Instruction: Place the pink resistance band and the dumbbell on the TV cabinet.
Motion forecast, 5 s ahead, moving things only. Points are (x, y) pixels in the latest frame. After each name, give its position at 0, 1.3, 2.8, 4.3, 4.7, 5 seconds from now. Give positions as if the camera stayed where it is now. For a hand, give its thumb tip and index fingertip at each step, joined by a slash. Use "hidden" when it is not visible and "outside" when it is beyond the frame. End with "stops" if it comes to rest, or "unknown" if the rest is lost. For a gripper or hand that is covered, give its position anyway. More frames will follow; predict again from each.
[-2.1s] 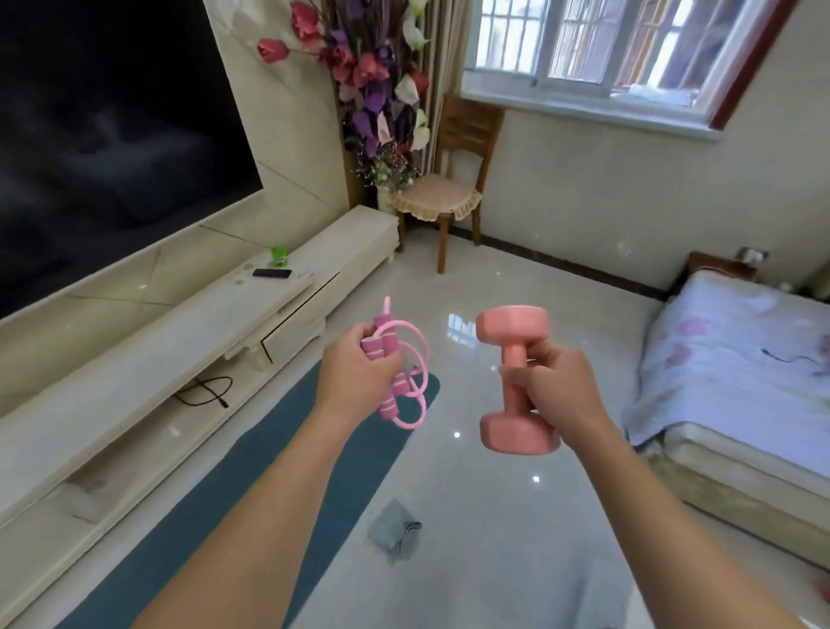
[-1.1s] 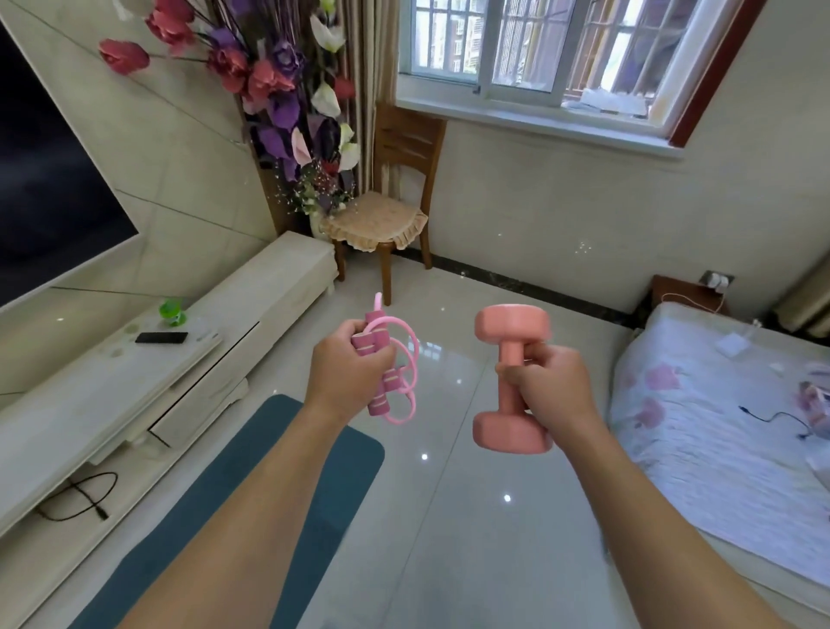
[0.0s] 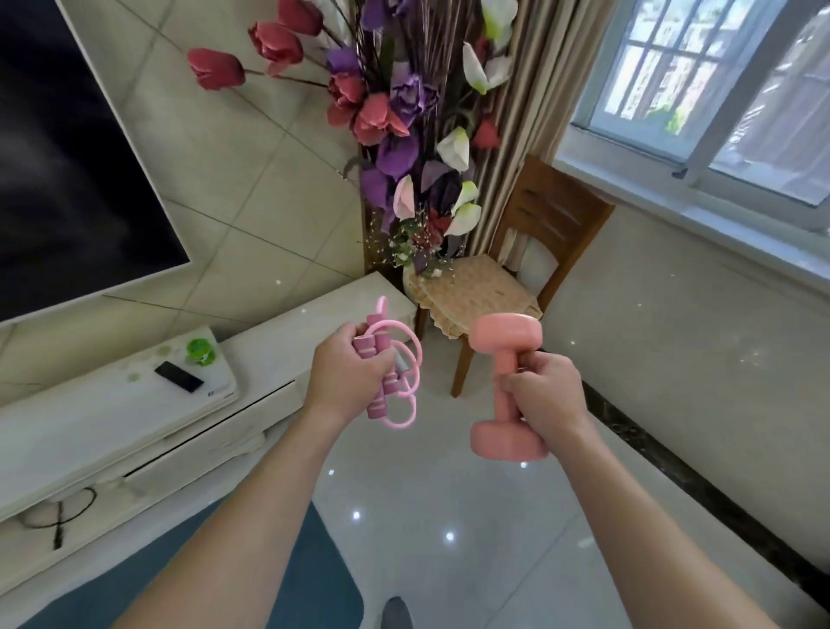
pink resistance band: (390, 362) (351, 220) (363, 300) stops
salmon pink dumbbell: (506, 385) (394, 227) (385, 292) stops
left hand: (390, 354)/(386, 345) (349, 220)/(349, 214) (356, 298)/(355, 300) (354, 278)/(349, 275) (347, 255)/(341, 253) (344, 236)/(340, 236)
right hand: (505, 382)/(507, 389) (389, 224)/(393, 228) (381, 289)/(384, 291) (384, 274)/(388, 273) (382, 251)/(387, 253) (385, 230)/(391, 234)

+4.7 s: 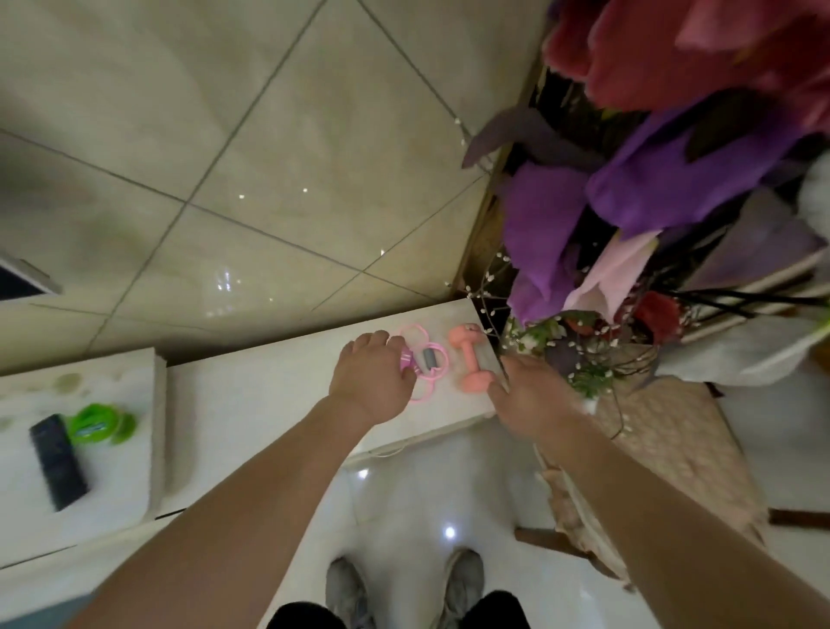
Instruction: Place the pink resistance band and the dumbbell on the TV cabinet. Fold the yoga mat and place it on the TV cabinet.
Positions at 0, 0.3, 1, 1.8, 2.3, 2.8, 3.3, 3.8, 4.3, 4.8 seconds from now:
left hand: (407, 363)/(399, 340) (403, 368)/(396, 344) (520, 571)/(458, 484) outside unknown
right hand: (492, 382)/(503, 375) (524, 385)/(535, 384) (767, 541)/(712, 471) unknown

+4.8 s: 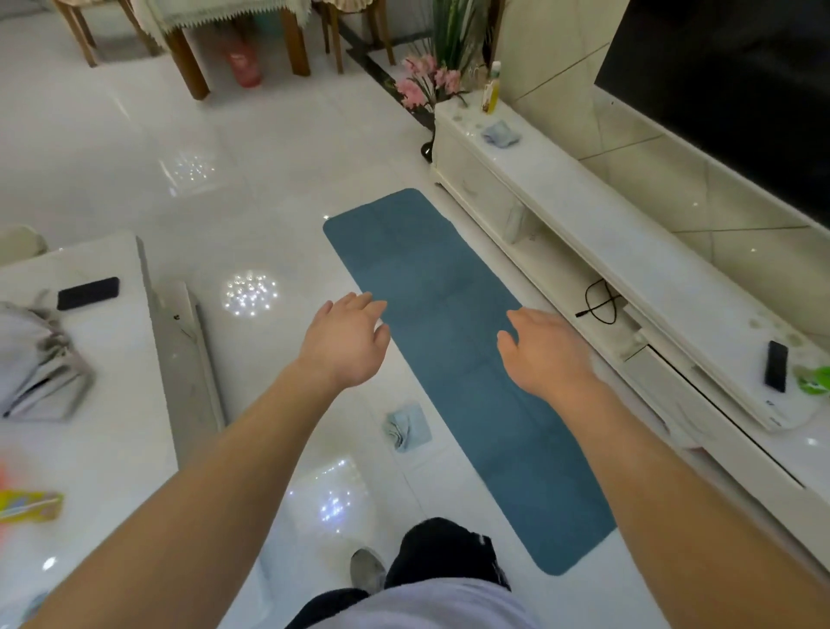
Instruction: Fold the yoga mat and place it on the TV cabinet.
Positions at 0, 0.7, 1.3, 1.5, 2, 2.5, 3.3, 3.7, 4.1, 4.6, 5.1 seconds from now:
left hand: (381, 323)/(380, 300) (318, 200)/(325, 192) (319, 127)/(331, 120) (325, 116)/(340, 109) (374, 116)/(388, 113) (417, 157)/(430, 156) (426, 278)/(435, 274) (418, 296)/(427, 291) (397, 313)/(409, 309) (383, 323)/(405, 312) (385, 319)/(401, 314)
right hand: (508, 331)/(517, 328) (416, 218)/(430, 222) (386, 151)/(404, 158) (382, 141)/(401, 150) (422, 150)/(439, 159) (461, 190)/(474, 199) (449, 308)/(460, 310) (437, 324)/(447, 325) (414, 333)/(425, 335) (397, 340)/(418, 334) (397, 343)/(417, 335)

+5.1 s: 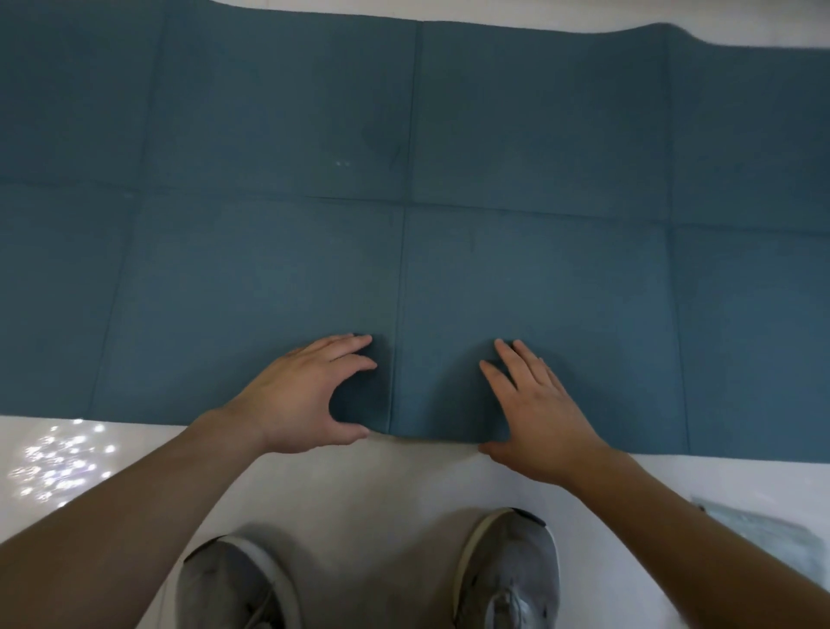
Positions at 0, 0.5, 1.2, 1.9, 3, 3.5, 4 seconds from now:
blue and green yoga mat: (407, 214) (408, 211) (417, 154) (423, 99) (415, 167) (417, 177) (454, 171)
left hand: (373, 430)/(380, 357) (361, 376)/(359, 377) (368, 157)/(367, 162) outside (412, 117)/(399, 61) (417, 129)/(402, 66) (414, 118)/(396, 60)
right hand: (474, 438)/(482, 353) (514, 396)/(501, 386) (567, 190)/(564, 188) outside (466, 111)/(484, 64) (465, 116)/(482, 71) (465, 105)/(487, 59)

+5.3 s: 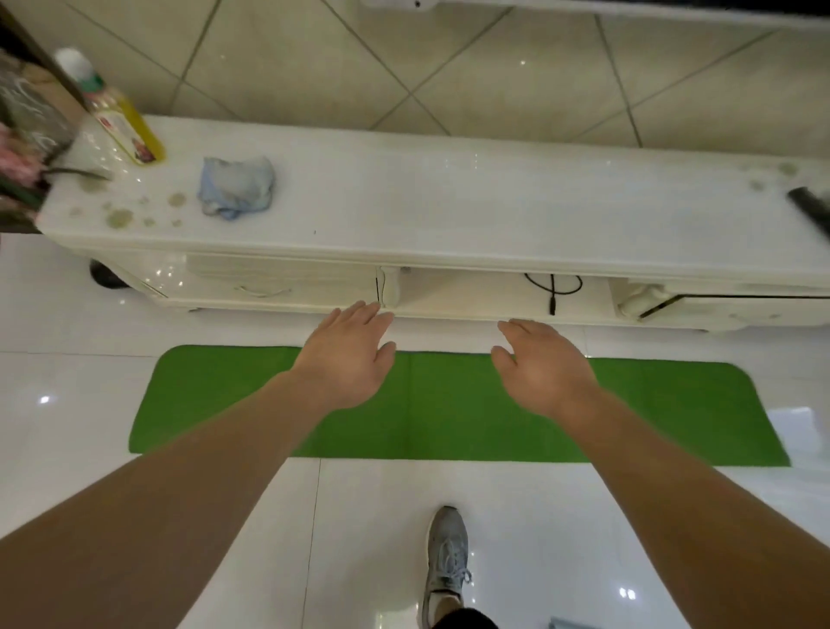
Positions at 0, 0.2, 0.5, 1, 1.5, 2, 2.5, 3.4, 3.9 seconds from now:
left hand: (390, 338)/(389, 305) (394, 286)/(392, 250) (382, 190)/(381, 155) (225, 37)/(278, 11) (77, 51)/(220, 9) unknown
right hand: (499, 343)/(502, 319) (541, 295)/(544, 264) (608, 210)/(610, 181) (570, 116)/(624, 105) unknown

